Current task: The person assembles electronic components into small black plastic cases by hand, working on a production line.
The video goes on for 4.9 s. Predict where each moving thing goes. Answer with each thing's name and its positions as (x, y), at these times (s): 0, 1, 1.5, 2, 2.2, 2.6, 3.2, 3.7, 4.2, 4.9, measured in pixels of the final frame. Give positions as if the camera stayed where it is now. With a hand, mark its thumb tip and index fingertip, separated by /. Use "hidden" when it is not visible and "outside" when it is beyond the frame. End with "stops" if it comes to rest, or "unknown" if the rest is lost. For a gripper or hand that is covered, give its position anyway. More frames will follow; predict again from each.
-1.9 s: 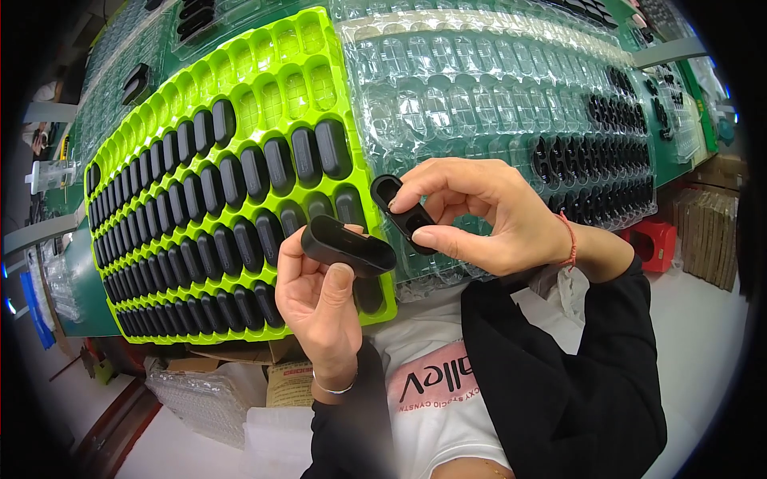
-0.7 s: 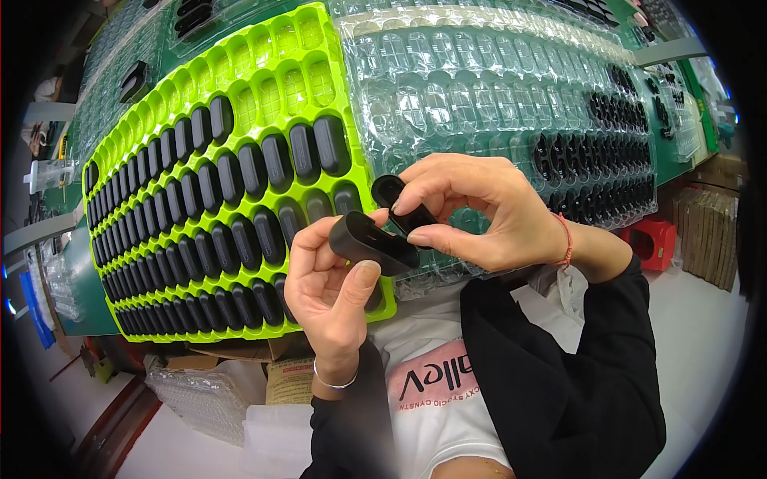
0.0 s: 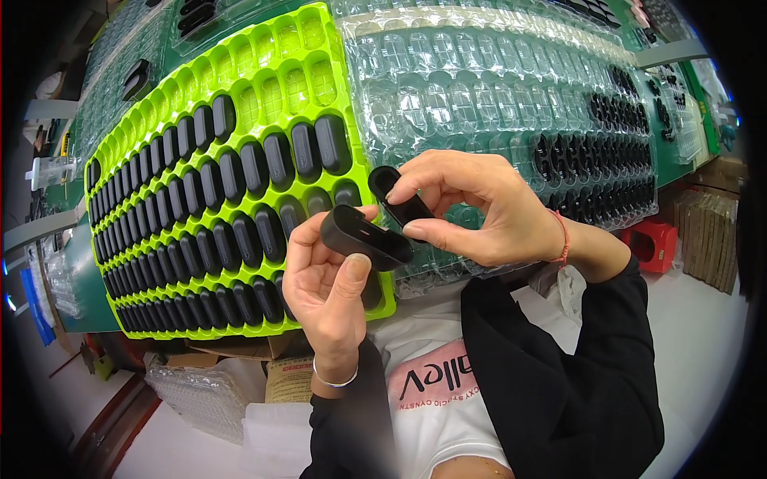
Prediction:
black earbud case shell: (366, 238) (402, 229) (387, 245) (277, 244) (235, 162) outside outside outside stops
black earbud case lid: (399, 199) (417, 194) (401, 208) (270, 199) (224, 127) outside outside outside stops
black earbud case shell: (96, 171) (96, 171) (96, 171) (96, 171) (96, 171) (96, 171) (96, 171) (96, 171) (87, 178) (69, 193)
left hand: (360, 257)/(331, 210) (409, 249)/(374, 214) (389, 269)/(365, 208) (311, 266)/(266, 236) (282, 252)/(242, 227) (260, 293)/(241, 290) (252, 282)/(238, 281) (141, 251)/(136, 245) (107, 169)/(107, 170) (77, 196)/(60, 180)
right hand: (421, 229)/(401, 202) (447, 210)/(422, 202) (428, 233)/(414, 215) (338, 260)/(296, 237) (294, 151)/(273, 137) outside outside outside (532, 100)/(526, 90) (618, 103)/(617, 104)

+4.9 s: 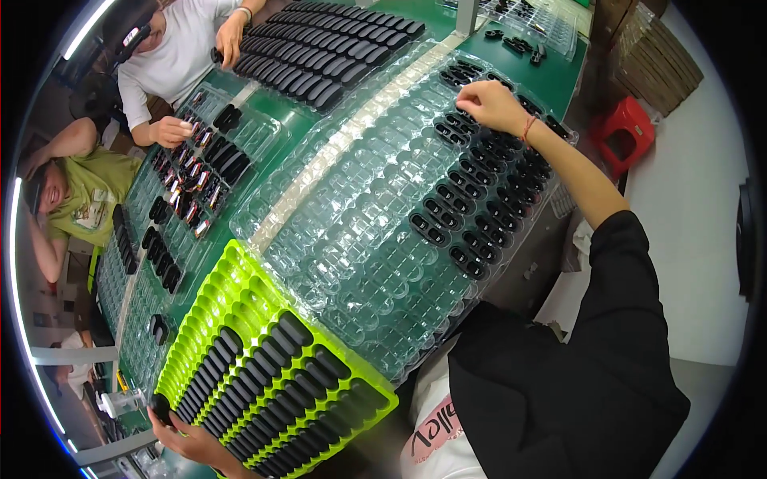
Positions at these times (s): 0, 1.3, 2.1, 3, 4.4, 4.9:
black earbud case shell: (161, 410) (322, 383) (322, 385) (317, 387) (320, 379) (322, 376)
black earbud case lid: hidden (262, 313) (283, 379) (292, 376) (299, 370) (306, 366)
left hand: (170, 410)/(151, 404) (335, 393)/(307, 372) (334, 394)/(308, 375) (338, 392)/(309, 378) (346, 380)/(320, 364) (354, 376)/(326, 368)
right hand: (466, 108)/(469, 107) (301, 291)/(295, 284) (339, 358)/(320, 351) (349, 358)/(326, 355) (350, 344)/(330, 349) (365, 341)/(338, 354)

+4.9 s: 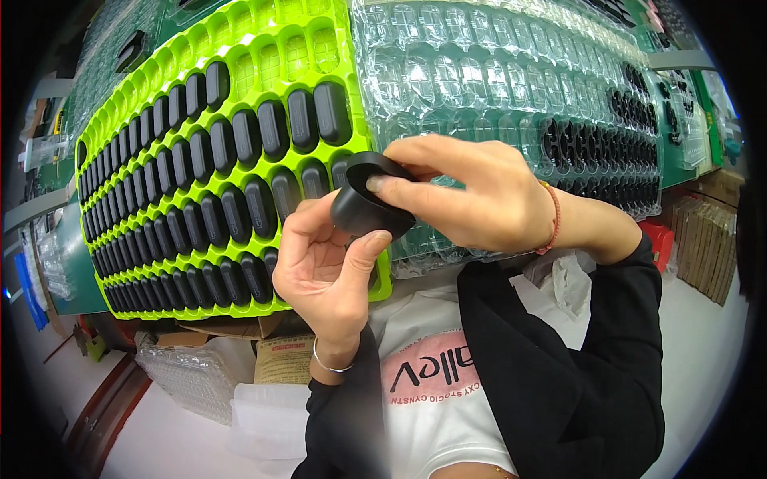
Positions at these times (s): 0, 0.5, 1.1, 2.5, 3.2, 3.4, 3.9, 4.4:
black earbud case shell: (372, 210) (370, 218) outside hidden hidden hidden hidden hidden
black earbud case lid: (381, 169) (367, 170) outside hidden hidden hidden hidden hidden
black earbud case shell: (80, 153) (80, 153) (80, 153) (66, 131) (191, 265) (260, 280) (339, 208) (343, 218)
black earbud case lid: hidden hidden hidden hidden (624, 68) (617, 54) (404, 152) (395, 178)
left hand: (382, 236)/(340, 196) (363, 258)/(339, 188) (279, 252)/(243, 225) (69, 135)/(61, 134) (196, 278)/(156, 269) (269, 289)/(213, 260) (351, 235)/(298, 187) (359, 239)/(307, 196)
right hand: (424, 193)/(387, 186) (402, 196)/(382, 183) outside (630, 97)/(628, 94) (626, 74)/(628, 76) (614, 53)/(615, 57) (419, 204)/(401, 147) (417, 219)/(390, 171)

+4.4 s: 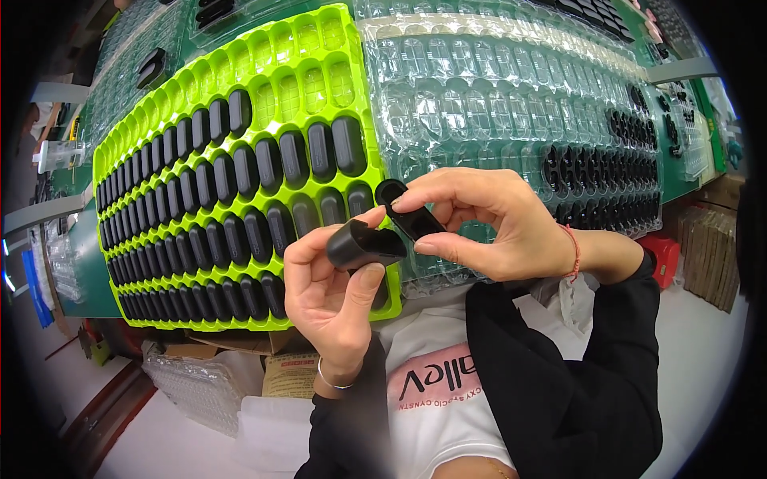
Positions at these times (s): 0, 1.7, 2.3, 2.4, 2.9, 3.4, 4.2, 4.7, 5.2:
black earbud case shell: (364, 247) (389, 237) (401, 244) (402, 253) (378, 239) (382, 258) outside outside outside
black earbud case lid: (409, 212) (411, 203) (413, 206) (412, 214) (385, 200) (390, 220) outside outside outside
black earbud case shell: (84, 201) (84, 201) (84, 201) (84, 201) (84, 201) (84, 201) (84, 201) (84, 201) (127, 209)
left hand: (377, 265)/(332, 226) (390, 257)/(367, 213) (406, 264)/(380, 232) (405, 274)/(383, 239) (377, 254)/(364, 225) (362, 276)/(372, 225) (321, 266)/(307, 251) (242, 274)/(233, 269) (109, 203)/(104, 205)
right hand: (427, 248)/(404, 207) (430, 223)/(417, 208) (442, 228)/(430, 221) (443, 232)/(434, 230) (412, 227)/(390, 208) (417, 234)/(399, 223) outside outside (482, 119)/(475, 109)

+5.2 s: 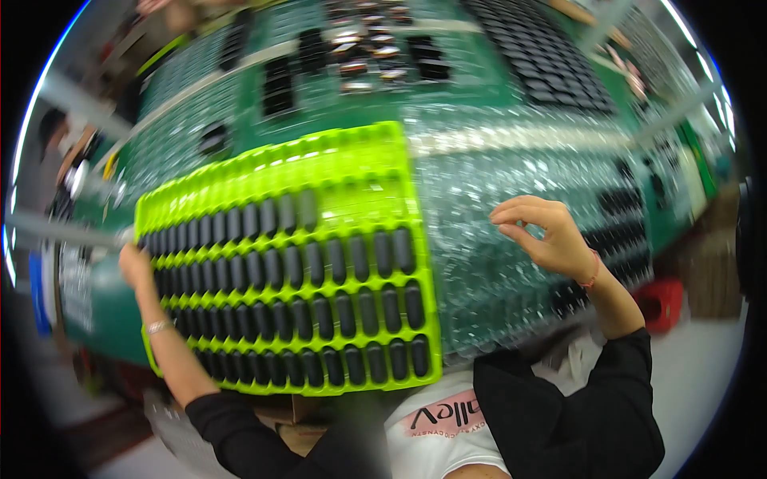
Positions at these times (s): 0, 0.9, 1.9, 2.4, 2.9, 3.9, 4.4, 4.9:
black earbud case shell: (196, 272) (353, 317) (462, 321) (454, 329) (457, 330) (439, 325) (456, 326) (463, 331)
black earbud case lid: hidden (559, 253) (501, 295) (487, 308) (486, 306) (481, 303) (483, 302) (475, 305)
left hand: (144, 251)/(138, 250) (376, 334)/(342, 302) (467, 331)/(440, 289) (465, 347)/(429, 300) (466, 346)/(431, 299) (440, 337)/(407, 297) (459, 338)/(436, 304) (467, 343)/(445, 311)
right hand: (505, 227)/(500, 220) (555, 260)/(565, 260) (508, 307)/(497, 281) (495, 334)/(487, 306) (493, 329)/(488, 308) (492, 314)/(482, 300) (492, 312)/(489, 301) (490, 318)/(485, 313)

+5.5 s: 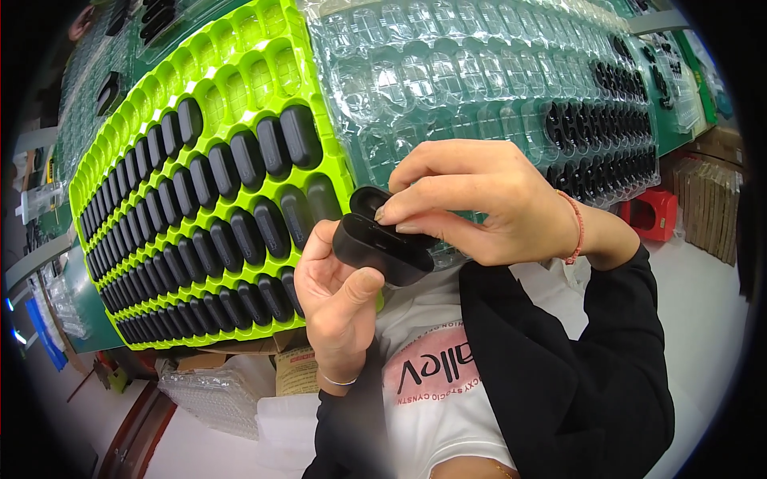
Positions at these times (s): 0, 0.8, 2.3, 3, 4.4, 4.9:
black earbud case shell: (381, 250) (243, 173) hidden hidden hidden hidden
black earbud case lid: (383, 210) (242, 138) hidden hidden hidden hidden
black earbud case shell: hidden hidden (83, 227) (431, 225) (400, 243) (402, 237)
black earbud case lid: hidden hidden (559, 121) (510, 150) (432, 206) (435, 203)
left hand: (367, 274)/(353, 219) (281, 241)/(255, 208) (92, 239)/(71, 227) (440, 252)/(389, 183) (409, 268)/(352, 206) (411, 264)/(355, 198)
right hand: (412, 226)/(401, 217) (302, 158)/(275, 143) (574, 124)/(576, 118) (523, 166)/(509, 142) (451, 244)/(433, 212) (449, 236)/(436, 209)

